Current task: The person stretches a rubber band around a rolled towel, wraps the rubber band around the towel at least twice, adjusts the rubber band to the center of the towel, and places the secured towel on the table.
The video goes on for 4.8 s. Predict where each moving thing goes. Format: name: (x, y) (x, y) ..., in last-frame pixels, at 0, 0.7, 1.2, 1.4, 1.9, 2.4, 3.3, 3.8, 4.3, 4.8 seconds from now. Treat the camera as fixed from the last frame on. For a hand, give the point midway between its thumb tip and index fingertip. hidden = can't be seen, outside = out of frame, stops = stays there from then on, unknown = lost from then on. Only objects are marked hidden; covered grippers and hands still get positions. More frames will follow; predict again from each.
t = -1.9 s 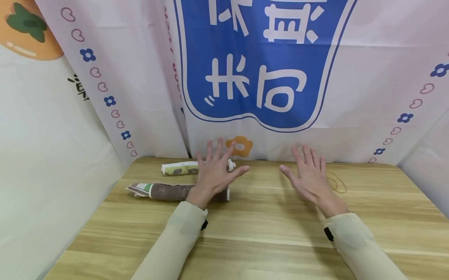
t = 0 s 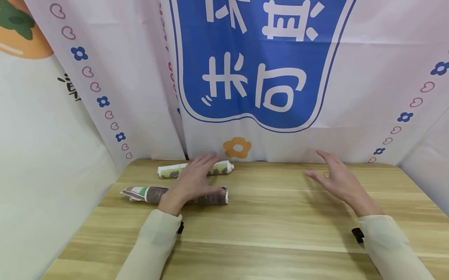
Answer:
brown patterned rolled towel: (166, 195) (166, 195) (170, 193) (170, 193) (171, 194) (169, 194) (179, 193) (189, 194) (202, 196) (216, 195)
yellow rubber band: (338, 185) (338, 185) (338, 185) (334, 185) (335, 186) (336, 186) (337, 181) (329, 176) (301, 172) (289, 175)
left hand: (217, 174) (216, 187) (214, 194) (214, 195) (214, 195) (212, 195) (219, 189) (232, 185) (245, 188) (258, 187)
right hand: (306, 161) (318, 165) (327, 179) (328, 184) (329, 189) (331, 190) (330, 168) (317, 161) (292, 161) (279, 164)

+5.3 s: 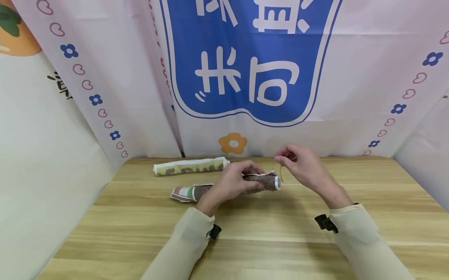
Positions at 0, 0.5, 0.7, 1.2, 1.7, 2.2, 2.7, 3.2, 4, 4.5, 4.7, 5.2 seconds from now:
brown patterned rolled towel: (212, 190) (213, 191) (213, 191) (211, 189) (210, 189) (233, 182) (232, 179) (232, 183) (230, 195) (230, 194) (229, 192) (226, 189)
yellow rubber band: (281, 173) (268, 172) (268, 171) (267, 171) (265, 171) (268, 163) (256, 161) (250, 163) (256, 163) (255, 162) (254, 157) (254, 163)
left hand: (257, 179) (261, 176) (261, 176) (251, 171) (248, 169) (246, 162) (241, 155) (244, 153) (245, 158) (245, 157) (241, 154) (241, 159)
right hand: (269, 159) (263, 165) (262, 167) (267, 176) (264, 176) (266, 168) (256, 171) (248, 179) (255, 168) (256, 166) (257, 166) (260, 168)

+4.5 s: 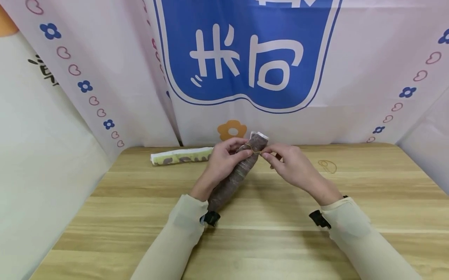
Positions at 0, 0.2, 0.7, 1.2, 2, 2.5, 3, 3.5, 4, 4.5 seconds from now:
brown patterned rolled towel: (229, 185) (228, 183) (225, 180) (223, 175) (224, 176) (226, 182) stops
yellow rubber band: (255, 152) (254, 147) (254, 153) (259, 161) (245, 153) (251, 156) (250, 174) (246, 143) (251, 154) (257, 154)
left hand: (244, 147) (240, 144) (240, 149) (238, 152) (238, 149) (248, 156) (237, 148) (229, 143) (231, 141) (239, 144)
right hand: (256, 157) (258, 156) (261, 159) (262, 172) (236, 167) (245, 157) (233, 174) (241, 159) (242, 158) (252, 153)

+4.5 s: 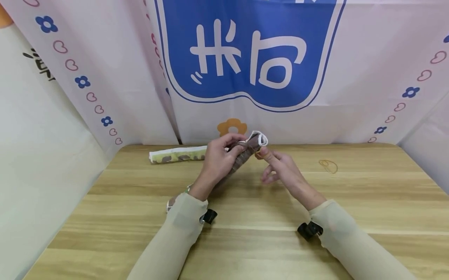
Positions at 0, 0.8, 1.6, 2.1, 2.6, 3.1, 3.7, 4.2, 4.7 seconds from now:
brown patterned rolled towel: (226, 179) (206, 182) (205, 182) (206, 182) (207, 177) (231, 175) (229, 178) (230, 183) (232, 186)
yellow rubber band: (257, 153) (260, 163) (261, 165) (260, 168) (265, 169) (256, 153) (248, 152) (250, 152) (254, 153)
left hand: (240, 143) (249, 159) (254, 161) (254, 163) (248, 155) (241, 144) (237, 142) (241, 144) (246, 148)
right hand: (253, 152) (247, 159) (250, 161) (250, 164) (256, 161) (255, 162) (246, 164) (247, 160) (251, 152)

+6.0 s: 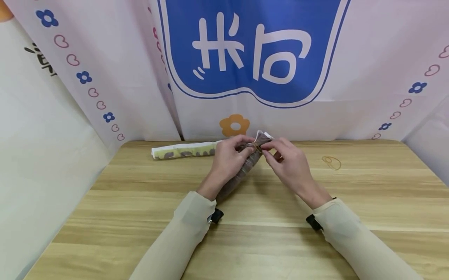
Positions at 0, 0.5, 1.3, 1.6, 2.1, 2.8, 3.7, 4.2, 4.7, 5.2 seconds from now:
left hand: (248, 144) (250, 146) (244, 141) (244, 141) (244, 141) (241, 141) (238, 141) (241, 139) (238, 141) (237, 136)
right hand: (257, 151) (258, 154) (266, 156) (267, 156) (264, 156) (244, 174) (253, 147) (252, 142) (249, 155) (251, 151)

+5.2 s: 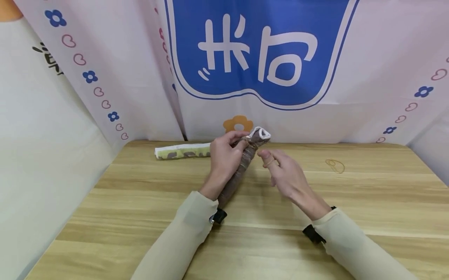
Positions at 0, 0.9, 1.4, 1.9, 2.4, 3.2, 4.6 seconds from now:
brown patterned rolled towel: (233, 183) (235, 182) (235, 183) (208, 184) (208, 185) (214, 177) (237, 182)
yellow rubber band: (255, 146) (260, 149) (262, 157) (265, 160) (268, 162) (265, 157) (255, 148)
left hand: (241, 137) (253, 144) (258, 154) (262, 162) (263, 160) (258, 150) (247, 137)
right hand: (255, 152) (260, 143) (258, 151) (258, 158) (258, 164) (257, 158) (249, 164)

